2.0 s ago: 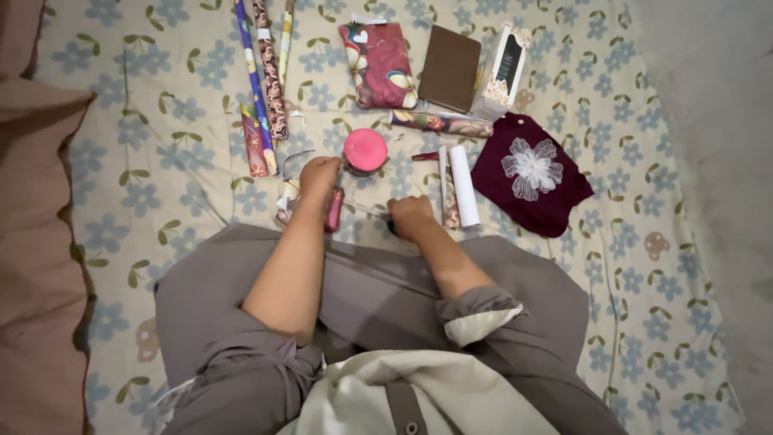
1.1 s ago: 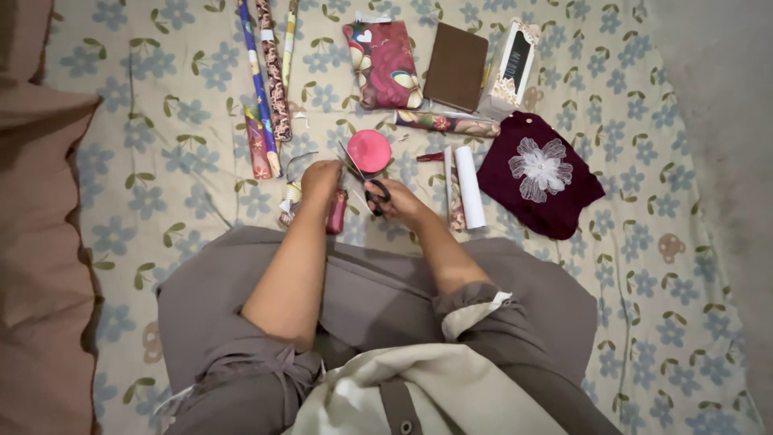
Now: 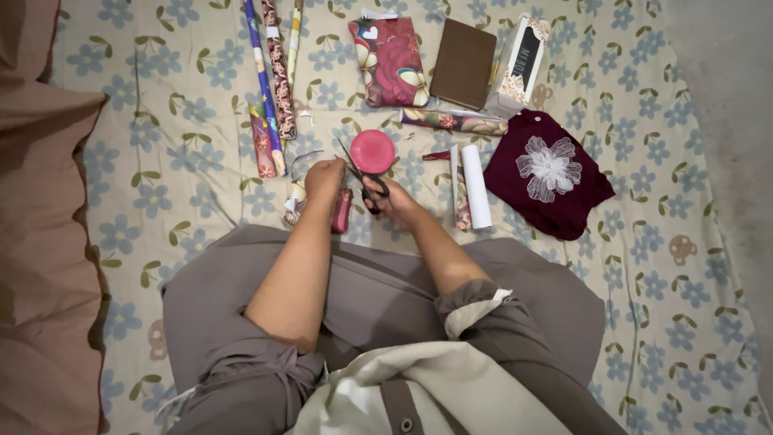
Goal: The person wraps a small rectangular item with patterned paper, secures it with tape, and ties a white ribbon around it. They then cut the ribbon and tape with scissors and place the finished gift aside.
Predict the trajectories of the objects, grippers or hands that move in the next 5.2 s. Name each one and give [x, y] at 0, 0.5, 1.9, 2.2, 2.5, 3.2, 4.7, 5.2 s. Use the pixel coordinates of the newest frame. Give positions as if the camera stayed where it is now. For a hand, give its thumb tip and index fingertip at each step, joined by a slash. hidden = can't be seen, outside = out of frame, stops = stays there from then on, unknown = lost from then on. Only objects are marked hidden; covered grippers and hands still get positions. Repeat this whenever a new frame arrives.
black-handled scissors: [364, 180] [363, 179] [413, 212] [413, 217] [415, 205] stops
roll of clear tape: hidden [345, 171] [334, 170] [333, 168] [338, 169] [348, 162] [335, 158] [343, 160]
left hand: [341, 163]/[345, 174] [342, 161]/[344, 173] [327, 155]/[332, 155] [328, 153]/[333, 158] [333, 155]/[339, 156] [341, 150]/[351, 147] [350, 153]/[336, 163] [345, 155]/[337, 171]
right hand: [367, 176]/[378, 194] [365, 174]/[371, 193] [435, 198]/[434, 199] [431, 208]/[429, 205] [374, 182]/[381, 128] [374, 144]/[378, 131] [366, 151]/[379, 142] [390, 174]/[396, 171]

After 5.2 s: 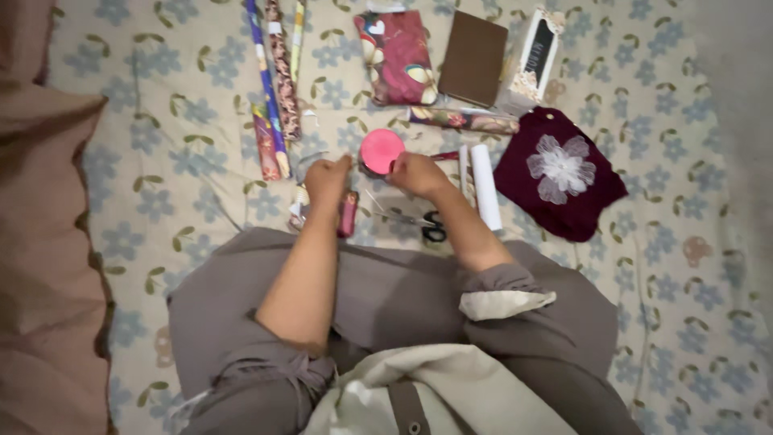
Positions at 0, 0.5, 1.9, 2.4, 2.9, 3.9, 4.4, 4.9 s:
black-handled scissors: [424, 224] [422, 235] [368, 187] [370, 190] [425, 229] [397, 204] stops
left hand: [349, 157]/[340, 173] [345, 155]/[346, 170] [342, 155]/[345, 159] [332, 150]/[339, 158] [336, 147]/[350, 154] [362, 161]/[363, 162] [359, 167]/[347, 176] [356, 172]/[346, 183]
right hand: [393, 176]/[399, 173] [435, 237]/[434, 218] [367, 177]/[370, 199] [365, 186]/[370, 198] [440, 235]/[437, 223] [383, 171]/[379, 170] [377, 161]/[380, 161] [371, 161]/[380, 159]

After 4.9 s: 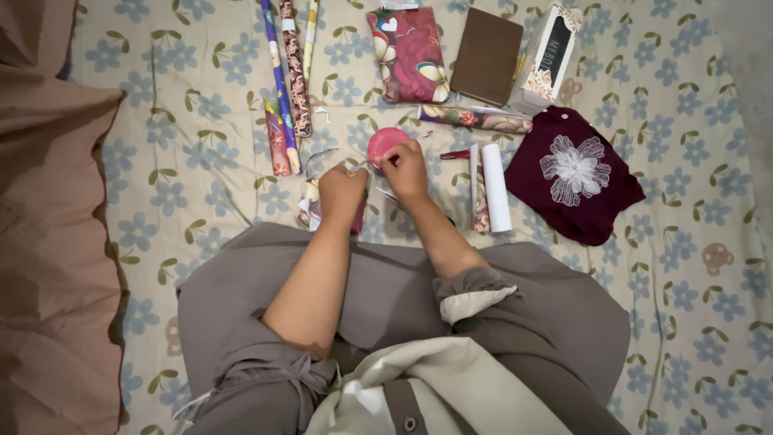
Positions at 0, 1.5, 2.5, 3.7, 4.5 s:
black-handled scissors: [391, 197] [421, 241] [383, 219] [375, 194] [373, 193]
right hand: [378, 160]/[387, 158] [436, 238]/[438, 228] [388, 198]/[376, 214] [382, 183]/[369, 201] [375, 190]/[365, 201]

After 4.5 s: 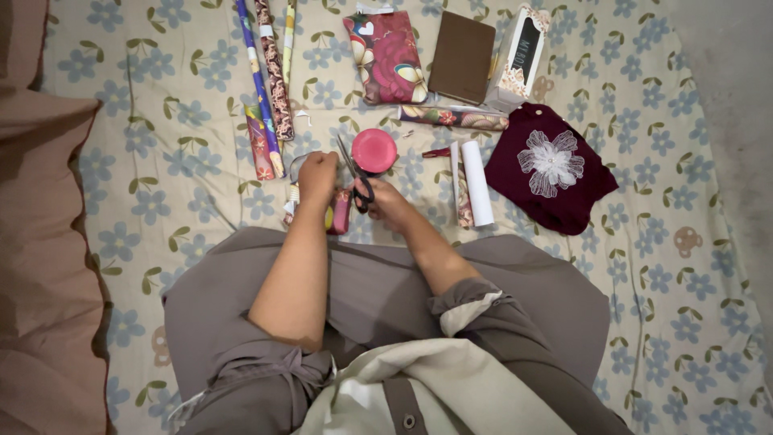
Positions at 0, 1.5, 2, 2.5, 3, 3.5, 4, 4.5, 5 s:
black-handled scissors: [356, 178] [448, 204] stops
small butterfly-paper gift with bow: [333, 211] [317, 197] [323, 174] [282, 143] [250, 145] [281, 141] [275, 131] [340, 142] [424, 200]
white ribbon strip: [298, 158] [298, 158] [298, 158] [298, 158] [298, 158] [325, 147] [357, 133] [394, 118] [427, 196]
left hand: [334, 155]/[333, 162] [261, 181]/[269, 198] [279, 152]/[303, 166] [279, 135]/[261, 122] [247, 142]/[217, 143] [283, 136]/[262, 126] [268, 118]/[258, 120] [331, 132]/[309, 116] [423, 200]/[401, 163]
right hand: [359, 178]/[350, 191] [329, 225]/[329, 167] [322, 193]/[333, 173] [391, 164]/[388, 163] [367, 191]/[365, 186] [305, 165]/[306, 149] [309, 145]/[305, 145] [407, 125]/[403, 122] [437, 204]/[432, 198]

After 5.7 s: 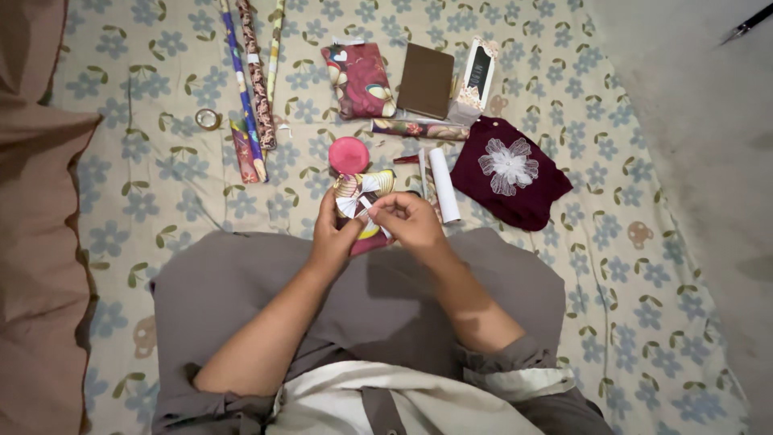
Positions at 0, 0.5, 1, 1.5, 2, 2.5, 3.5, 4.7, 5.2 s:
small butterfly-paper gift with bow: [366, 210] [366, 210] [364, 210] [359, 208] [343, 196] [341, 195] [341, 196] [270, 158] [263, 156]
white ribbon strip: [368, 207] [371, 210] [367, 216] [364, 212] [352, 202] [353, 201] [353, 206] [277, 162] [272, 158]
left hand: [362, 217]/[347, 182] [366, 214]/[350, 183] [359, 208]/[347, 184] [353, 203]/[344, 188] [335, 191]/[324, 177] [337, 190]/[323, 173] [332, 189]/[322, 175] [285, 170]/[246, 149] [280, 162]/[244, 154]
right hand: [376, 214]/[372, 212] [372, 215]/[369, 213] [369, 216]/[369, 216] [368, 218]/[371, 216] [376, 220]/[370, 217] [376, 220]/[375, 217] [372, 220]/[387, 210] [383, 193]/[385, 192] [329, 183]/[331, 171]

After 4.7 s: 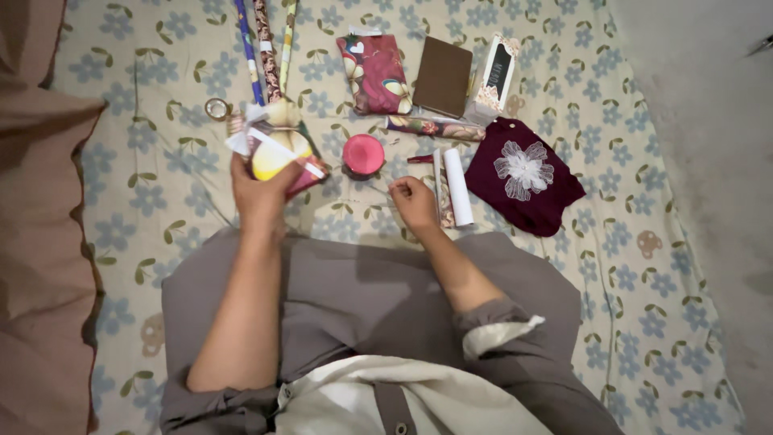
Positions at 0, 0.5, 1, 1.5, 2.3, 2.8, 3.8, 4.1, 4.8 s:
small butterfly-paper gift with bow: [281, 149] [272, 146] [274, 144] [298, 139] [320, 145] [317, 145] [315, 148] [315, 150] [318, 145]
white ribbon strip: [287, 153] [280, 147] [281, 143] [309, 147] [328, 154] [324, 151] [319, 152] [321, 155] [326, 150]
left hand: [297, 162]/[256, 139] [290, 153]/[252, 143] [292, 149]/[252, 131] [316, 154]/[280, 128] [336, 162]/[303, 137] [333, 162]/[302, 138] stops
right hand: [392, 189]/[393, 188] [337, 176]/[340, 164] [342, 164]/[344, 165] [370, 160]/[367, 157] [360, 174]/[361, 169] [346, 188]/[344, 177] [348, 188]/[345, 165] [371, 175]/[356, 160] [349, 181]/[344, 167]

